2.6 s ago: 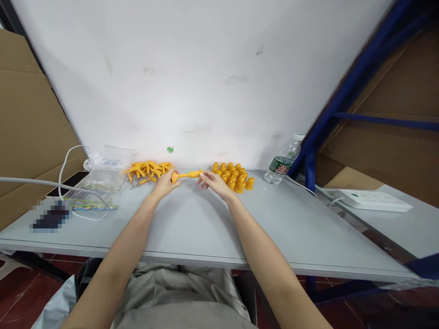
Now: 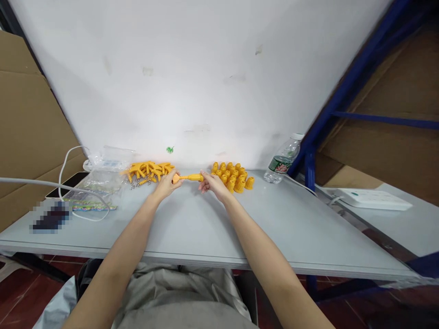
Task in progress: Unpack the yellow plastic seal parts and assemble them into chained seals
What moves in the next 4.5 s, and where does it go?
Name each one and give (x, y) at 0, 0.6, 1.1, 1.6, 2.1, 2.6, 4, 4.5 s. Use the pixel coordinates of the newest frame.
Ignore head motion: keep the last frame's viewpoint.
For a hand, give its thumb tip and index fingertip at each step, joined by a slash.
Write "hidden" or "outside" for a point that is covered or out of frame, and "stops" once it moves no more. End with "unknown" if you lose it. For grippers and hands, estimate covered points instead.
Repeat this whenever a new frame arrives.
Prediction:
yellow T-handle seal with sleeve: (189, 177) (188, 179) (188, 180) (188, 178) (187, 177) (187, 176) (207, 169) (208, 171)
left hand: (182, 180)/(180, 177) (181, 183)/(180, 178) (181, 183)/(180, 178) (181, 182)/(179, 177) (180, 179)/(178, 175) (180, 180)/(179, 175) (177, 180)/(177, 175) (173, 180)/(177, 176)
right hand: (198, 168)/(201, 181) (198, 170)/(200, 184) (194, 182)/(193, 175) (195, 177)/(195, 172) (197, 176)/(195, 170) (196, 176)/(195, 172) (207, 178)/(202, 178) (218, 178)/(214, 175)

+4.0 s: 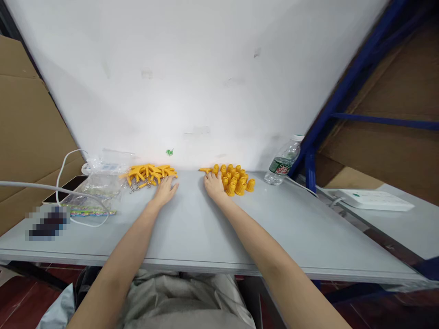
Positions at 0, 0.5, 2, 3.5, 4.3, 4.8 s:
yellow T-handle with metal spiral: hidden hidden (164, 164) (177, 181) stops
left hand: (177, 183)/(177, 178) (173, 183)/(176, 179) (169, 164)/(167, 166) (176, 181)/(176, 172) (175, 184)/(177, 180) (176, 185)/(178, 181)
right hand: (207, 181)/(202, 181) (218, 181)/(214, 177) (194, 190)/(199, 191) (195, 182)/(194, 174) (198, 174)/(201, 188) (195, 176)/(196, 186)

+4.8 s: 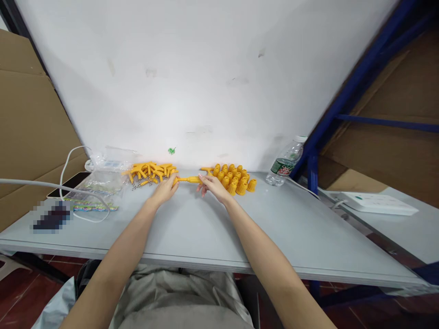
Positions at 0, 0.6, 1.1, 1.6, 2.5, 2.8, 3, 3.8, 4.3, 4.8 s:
yellow T-handle with metal spiral: (179, 180) (179, 180) (178, 180) (178, 181) (197, 167) (203, 169) stops
yellow bell-shaped sleeve: (195, 180) (194, 180) (194, 179) (193, 180) hidden hidden hidden (206, 178) stops
yellow bell-shaped sleeve: hidden hidden hidden hidden hidden hidden hidden (224, 185) (208, 191) (201, 185)
left hand: (177, 183)/(179, 179) (178, 183)/(180, 180) (180, 183)/(180, 180) (180, 182)/(180, 180) (176, 184)/(178, 179) (176, 185)/(179, 183) (176, 186)/(179, 184) (176, 186)/(180, 184) (177, 187)/(180, 186) (157, 177)/(162, 176)
right hand: (196, 174)/(197, 184) (195, 177)/(194, 182) (196, 181)/(195, 174) (196, 179)/(195, 177) (204, 178)/(196, 174) (205, 178)/(199, 176) (206, 180)/(200, 178) (228, 175)/(227, 172) (207, 184)/(207, 183) (196, 189)/(201, 190)

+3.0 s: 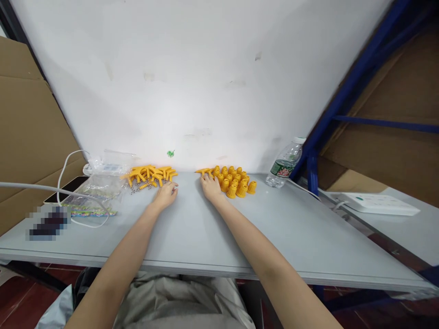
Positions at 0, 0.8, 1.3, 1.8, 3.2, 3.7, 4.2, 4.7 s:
yellow T-handle with metal spiral: hidden hidden hidden (152, 172) (170, 186) (173, 186) stops
yellow bell-shaped sleeve: hidden (224, 187) (207, 193) (200, 188) (194, 187) stops
left hand: (175, 189)/(178, 187) (176, 189)/(179, 187) (176, 190)/(179, 189) (156, 180)/(161, 179) (168, 187)/(170, 183) (171, 188)/(174, 184) stops
right hand: (205, 183)/(200, 180) (228, 177)/(226, 174) (206, 187)/(206, 185) (196, 192)/(201, 192) (198, 190)/(193, 183) (196, 190)/(192, 180) (197, 176)/(201, 192) (194, 177)/(198, 190)

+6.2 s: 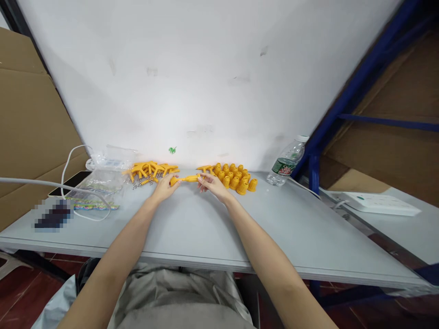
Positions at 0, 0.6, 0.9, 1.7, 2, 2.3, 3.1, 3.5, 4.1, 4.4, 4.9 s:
yellow T-handle with metal spiral: (175, 180) (175, 181) (175, 181) (199, 168) stops
yellow T-handle with metal spiral: hidden hidden hidden hidden hidden hidden (161, 169) (161, 167) (162, 160) (168, 175) (172, 178)
yellow bell-shaped sleeve: hidden hidden hidden hidden hidden hidden (205, 183) (204, 183) (203, 182) (202, 182) (195, 182)
left hand: (180, 181)/(179, 178) (180, 181)/(179, 178) (180, 182)/(179, 178) (178, 180)/(179, 173) (178, 180)/(179, 175) (178, 181)/(179, 176) (166, 178)/(169, 176) (166, 174)/(167, 172) (170, 166)/(165, 162) (170, 169)/(170, 171) (168, 170)/(172, 172)
right hand: (195, 178)/(195, 176) (196, 177)/(196, 178) (196, 176)/(196, 179) (200, 177)/(195, 175) (200, 180)/(194, 173) (221, 174)/(220, 170) (200, 188)/(203, 185) (200, 188)/(204, 185) (199, 187)/(203, 185) (201, 186)/(202, 181) (197, 185)/(191, 179)

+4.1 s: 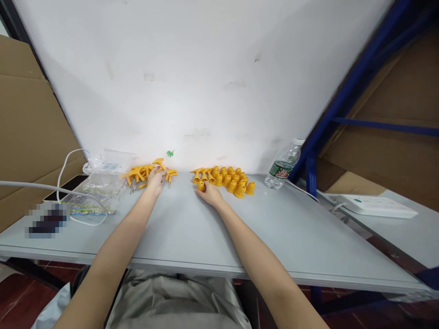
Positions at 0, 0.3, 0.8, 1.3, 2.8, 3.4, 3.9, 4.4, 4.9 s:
yellow T-handle with metal spiral: (159, 164) (166, 178) (170, 182) (174, 182) stops
yellow bell-shaped sleeve: (201, 186) (199, 186) (193, 185) (193, 184) (191, 182) stops
left hand: (167, 170)/(162, 166) (168, 173)/(167, 174) (166, 174)/(170, 175) (175, 179)/(173, 173) (175, 186)/(177, 182) (174, 183)/(175, 181) (178, 184)/(176, 181) stops
right hand: (197, 191)/(201, 188) (199, 189)/(200, 185) (195, 188)/(188, 182) (193, 186)/(188, 179) (193, 175)/(202, 185) (192, 177)/(192, 178) (194, 179)/(194, 176) (194, 177)/(196, 178) (194, 174)/(201, 183)

